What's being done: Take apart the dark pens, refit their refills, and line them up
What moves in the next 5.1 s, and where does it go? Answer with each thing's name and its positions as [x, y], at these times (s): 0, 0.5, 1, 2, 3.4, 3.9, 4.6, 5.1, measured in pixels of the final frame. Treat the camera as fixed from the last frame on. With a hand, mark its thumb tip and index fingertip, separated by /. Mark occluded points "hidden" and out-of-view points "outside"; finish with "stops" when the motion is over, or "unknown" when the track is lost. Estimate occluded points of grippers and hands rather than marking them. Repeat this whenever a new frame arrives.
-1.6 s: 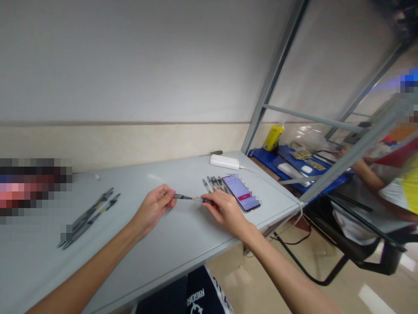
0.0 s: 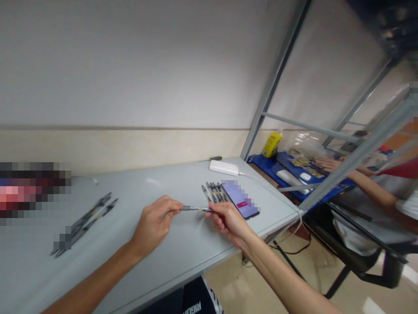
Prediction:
dark pen with grey grip: [198, 209] [197, 203] [210, 198] [213, 190] [207, 201] [207, 201] [207, 201] hidden
dark pen with grey grip: [103, 214] [103, 214] [103, 214] [103, 214] hidden hidden [173, 211] [190, 202]
left hand: [177, 209]/[182, 213] [180, 208]/[182, 209] [184, 222]/[189, 208] [173, 206]/[175, 206] [124, 197]/[121, 195] [113, 200]/[120, 198] [174, 207]/[177, 203] [176, 209]/[180, 204]
right hand: [208, 202]/[207, 215] [210, 201]/[209, 200] [216, 164]/[214, 173] [214, 163]/[217, 169] [178, 208]/[178, 203] [155, 237]/[159, 230] [179, 220]/[173, 206] [203, 194]/[197, 197]

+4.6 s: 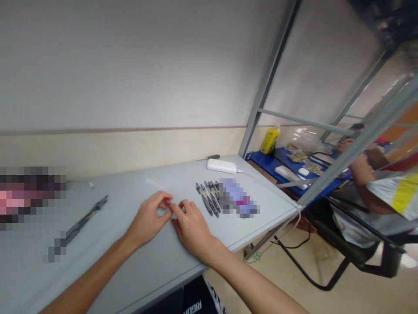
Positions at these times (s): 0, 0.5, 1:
dark pen with grey grip: [170, 212] [187, 203] [184, 202]
right hand: [177, 220]/[171, 206] [200, 194]/[195, 197] [186, 206]/[189, 204]

